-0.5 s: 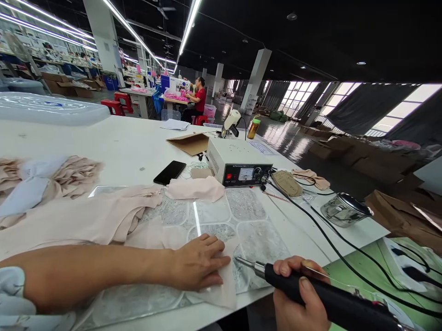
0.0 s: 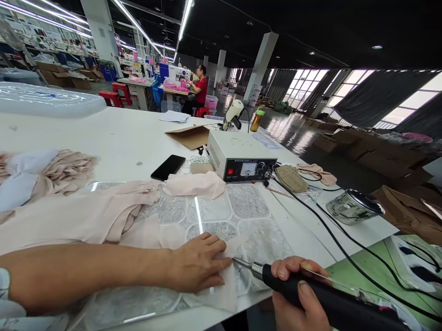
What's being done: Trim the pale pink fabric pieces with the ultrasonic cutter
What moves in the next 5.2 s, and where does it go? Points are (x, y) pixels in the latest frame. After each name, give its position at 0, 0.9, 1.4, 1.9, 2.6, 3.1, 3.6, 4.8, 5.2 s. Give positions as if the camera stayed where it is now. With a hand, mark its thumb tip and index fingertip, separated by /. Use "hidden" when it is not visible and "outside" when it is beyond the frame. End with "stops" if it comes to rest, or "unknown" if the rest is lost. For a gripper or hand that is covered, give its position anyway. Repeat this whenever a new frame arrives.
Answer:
black handheld ultrasonic cutter: (325, 299) (338, 297) (259, 260) hidden hidden hidden hidden (344, 301) (344, 301)
pale pink fabric piece: (211, 280) (207, 276) (210, 275) (192, 274) (118, 262) (101, 258) (173, 189) (193, 182) (193, 182)
pale pink fabric piece: hidden hidden hidden hidden hidden hidden hidden (179, 249) (170, 270)
left hand: (222, 284)/(230, 265) (193, 266)/(202, 253) (180, 283)/(174, 280) (164, 272)/(162, 270) (41, 310)/(32, 318) (20, 256)/(31, 262) (126, 203)/(131, 200) (134, 270)/(132, 279) (190, 267)/(199, 268)
right hand: (302, 277)/(303, 267) (326, 280)/(339, 277) (277, 238)/(281, 228) unknown

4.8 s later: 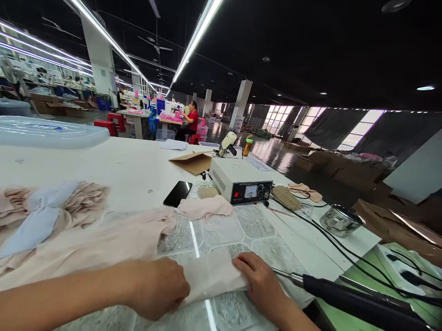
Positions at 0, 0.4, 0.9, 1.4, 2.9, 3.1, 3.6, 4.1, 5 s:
black handheld ultrasonic cutter: (359, 301) (359, 301) (359, 301) (362, 305) (340, 281) (340, 282) (334, 275) (329, 270) (318, 265)
pale pink fabric piece: (207, 274) (203, 296) (213, 279) (210, 283) (200, 282) (200, 283) (200, 284) (199, 284) (195, 290)
left hand: (169, 300)/(168, 311) (224, 289)/(232, 290) (240, 276)/(251, 278) (244, 282)/(254, 288) (243, 280)/(256, 290) (243, 280)/(254, 289) (243, 281)/(256, 290) (243, 282)/(256, 290) (243, 284)/(251, 288)
right hand: (251, 272)/(233, 265) (274, 273)/(263, 259) (291, 300)/(282, 289) (336, 303)/(345, 286) (346, 286)/(335, 274) (347, 288)/(336, 276) (336, 277)/(329, 273) (331, 273)/(324, 268) (317, 267)/(311, 262)

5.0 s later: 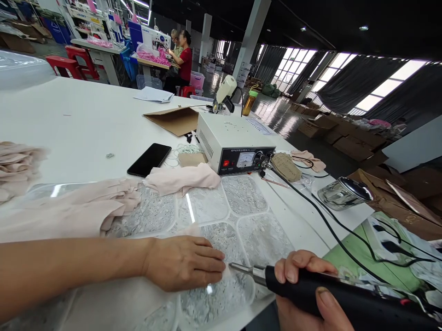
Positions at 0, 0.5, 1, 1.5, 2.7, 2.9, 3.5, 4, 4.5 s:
black handheld ultrasonic cutter: (330, 296) (328, 295) (336, 309) (334, 307) (366, 305) (365, 301) (363, 300) (360, 297) (338, 286)
pale pink fabric piece: (145, 296) (145, 296) (144, 297) (143, 298) (155, 302) (156, 295) stops
left hand: (212, 284)/(223, 282) (212, 283)/(225, 283) (211, 283)/(223, 282) (211, 283)/(224, 284) (211, 278)/(226, 280) (214, 275)/(227, 275) (212, 276)/(220, 274) stops
right hand: (322, 286)/(311, 274) (316, 284)/(305, 273) (335, 302)/(321, 285) (324, 296)/(312, 286) (338, 285)/(335, 271) (336, 277)/(331, 264) (336, 277)/(330, 265) (337, 276)/(330, 261) (314, 269)/(306, 254)

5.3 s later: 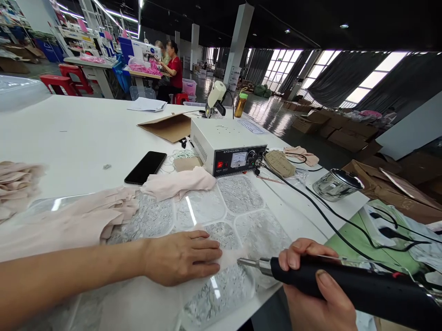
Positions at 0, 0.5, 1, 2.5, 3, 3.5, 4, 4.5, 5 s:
black handheld ultrasonic cutter: (338, 283) (346, 284) (346, 285) (333, 285) (346, 285) (354, 262) (354, 256) stops
pale pink fabric piece: (157, 294) (158, 293) (159, 294) (158, 293) (159, 301) (176, 284) (189, 271) (199, 265) (200, 262)
left hand: (208, 272)/(219, 269) (209, 272)/(220, 270) (209, 271)/(220, 270) (209, 272)/(220, 269) (208, 275)/(220, 273) (224, 264)/(232, 262) (225, 264)/(238, 254) (227, 265)/(246, 262) (224, 264)/(241, 258)
right hand: (322, 272)/(312, 256) (330, 273)/(322, 258) (329, 273)/(320, 257) (313, 272)/(304, 262) (319, 269)/(317, 256) (318, 245)/(317, 237) (319, 239)/(316, 232) stops

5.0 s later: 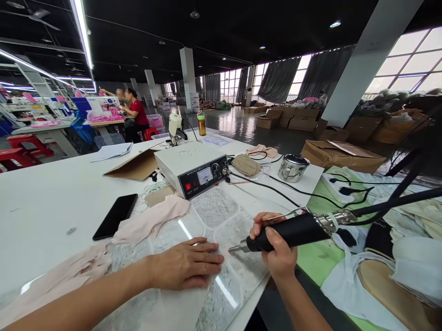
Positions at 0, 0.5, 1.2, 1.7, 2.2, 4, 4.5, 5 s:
black handheld ultrasonic cutter: (290, 233) (290, 232) (289, 233) (289, 233) (291, 233) hidden (280, 261) (280, 261)
pale pink fabric piece: (183, 296) (183, 296) (180, 296) (179, 303) (174, 305) (179, 312) stops
black smartphone: (115, 216) (115, 216) (115, 216) (115, 216) (115, 216) (117, 218) (163, 266) (157, 270)
left hand: (209, 288)/(224, 274) (207, 292)/(227, 270) (208, 291)/(226, 271) (209, 293)/(229, 273) (210, 300)/(229, 278) (121, 211)/(114, 210) (175, 266)/(160, 222) (146, 260)/(165, 239)

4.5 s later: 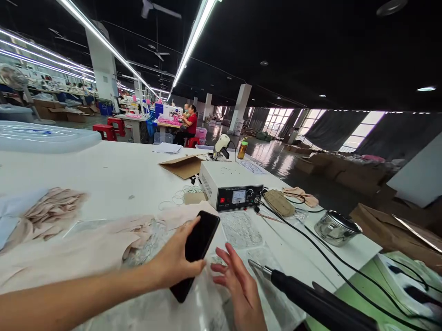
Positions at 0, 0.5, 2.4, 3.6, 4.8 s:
left hand: (203, 260)/(200, 217) (199, 239)/(207, 232) (187, 232)/(197, 234) (187, 233)/(197, 234) (190, 235)/(199, 242)
right hand: (230, 270)/(227, 247) (213, 239)/(212, 227) (202, 258)/(203, 248) (192, 282)/(210, 237) (211, 253)/(207, 246)

